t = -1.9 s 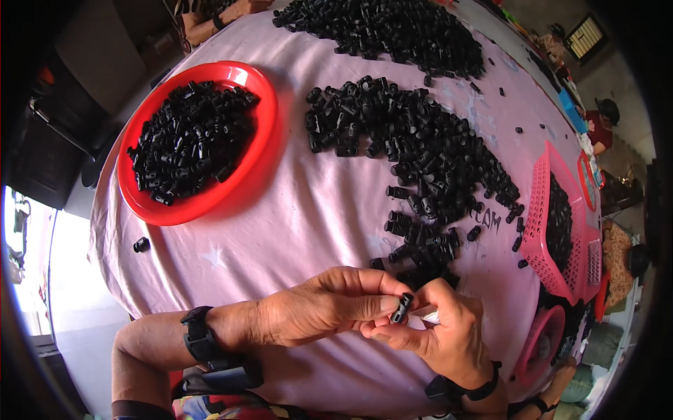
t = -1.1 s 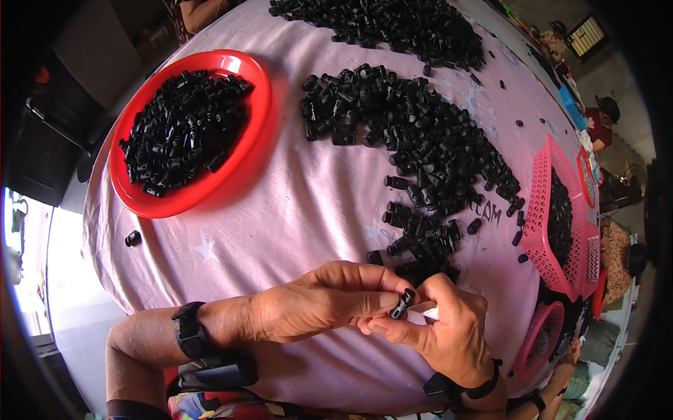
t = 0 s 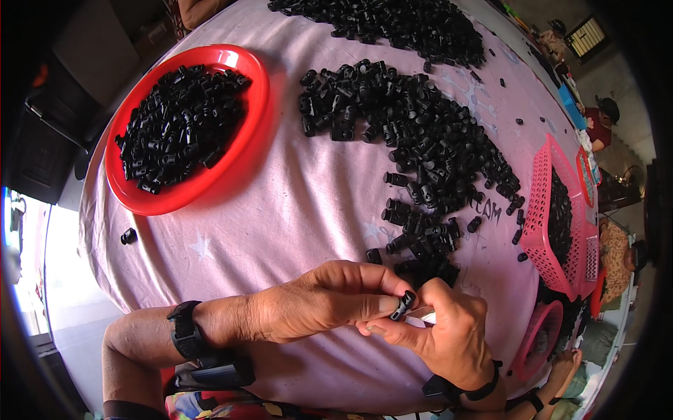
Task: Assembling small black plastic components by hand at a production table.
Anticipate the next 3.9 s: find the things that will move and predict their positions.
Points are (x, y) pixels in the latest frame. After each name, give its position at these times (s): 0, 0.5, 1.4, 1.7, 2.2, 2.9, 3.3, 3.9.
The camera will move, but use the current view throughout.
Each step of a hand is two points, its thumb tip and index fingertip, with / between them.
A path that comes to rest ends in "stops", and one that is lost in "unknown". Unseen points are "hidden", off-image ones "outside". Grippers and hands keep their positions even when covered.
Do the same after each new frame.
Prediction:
small blade with white wrapped handle: (426, 314) (424, 313) (425, 315) (423, 314) (447, 325) (453, 319) (456, 319) (463, 312)
right hand: (373, 326)/(421, 310) (373, 330)/(423, 308) (371, 332)/(420, 310) (370, 331)/(419, 308) (400, 310)/(416, 283) (411, 304)/(411, 284) (414, 304)/(414, 288) (418, 298)/(422, 281)

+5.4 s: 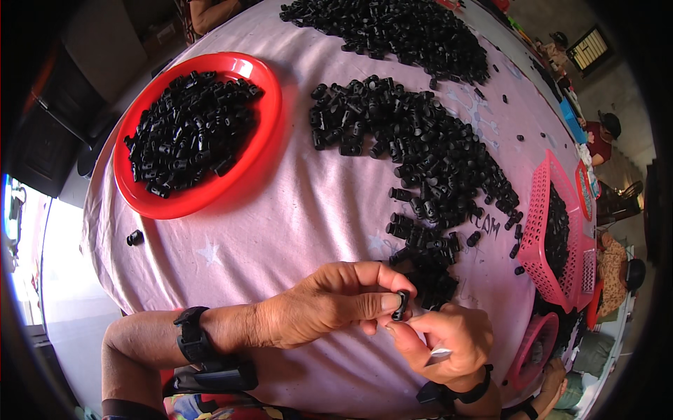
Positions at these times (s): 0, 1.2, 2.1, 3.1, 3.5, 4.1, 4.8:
small black plastic component: (401, 306) (402, 313) (402, 313) (403, 313) (402, 314) (398, 308) (407, 294)
small blade with white wrapped handle: (439, 355) (422, 319) (418, 320) (422, 321) (423, 320) (445, 334) (455, 315)
right hand: (391, 326)/(419, 321) (373, 336)/(416, 318) (371, 333)/(412, 317) (374, 337)/(420, 319) (373, 335)/(418, 320) (407, 320)/(418, 293) (416, 302)/(422, 291)

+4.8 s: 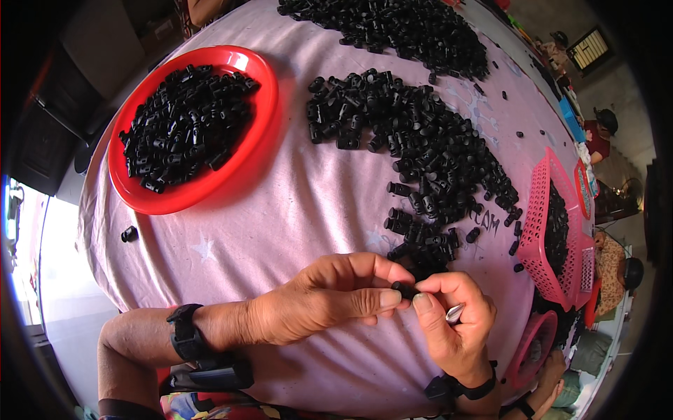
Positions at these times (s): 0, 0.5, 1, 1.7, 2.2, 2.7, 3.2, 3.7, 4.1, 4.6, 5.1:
small black plastic component: (406, 291) (402, 297) (398, 296) (401, 312) (401, 313) (401, 313) (401, 314) (401, 311) (399, 302) (400, 300) (403, 305)
small blade with white wrapped handle: (454, 313) (444, 330) (422, 355) (425, 318) (422, 316) (421, 318) (422, 317) (423, 320) (439, 338) (419, 366) (436, 340)
left hand: (391, 292)/(410, 281) (388, 294)/(409, 283) (388, 295)/(409, 286) (392, 309)/(414, 300) (395, 309)/(415, 302) (395, 309)/(415, 304) (395, 309)/(415, 304) (391, 307)/(413, 300) (386, 298)/(408, 288) (390, 295)/(410, 289) (392, 306)/(413, 294)
right hand: (414, 300)/(421, 288) (398, 316)/(417, 298) (397, 318)/(409, 301) (373, 333)/(412, 310) (370, 335)/(415, 314) (369, 334)/(411, 315) (369, 335)/(416, 319) (369, 335)/(411, 315) (386, 322)/(418, 288) (390, 322)/(408, 305) (388, 320)/(412, 284)

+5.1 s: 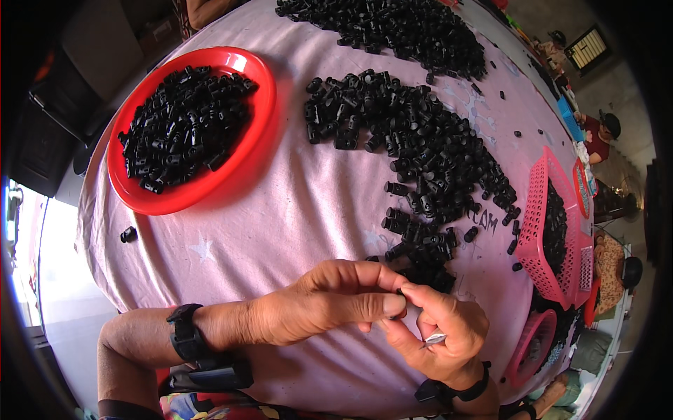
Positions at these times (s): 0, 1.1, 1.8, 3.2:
small black plastic component: (401, 304) (403, 303) (399, 300) (395, 283)
small blade with white wrapped handle: (434, 339) (435, 342) (436, 329) (435, 319)
left hand: (389, 305)/(410, 294) (390, 319)/(415, 297) (384, 297)/(407, 290) (387, 284)/(405, 269)
right hand: (386, 320)/(409, 283) (392, 322)/(413, 289) (375, 329)/(415, 306) (398, 331)/(427, 305)

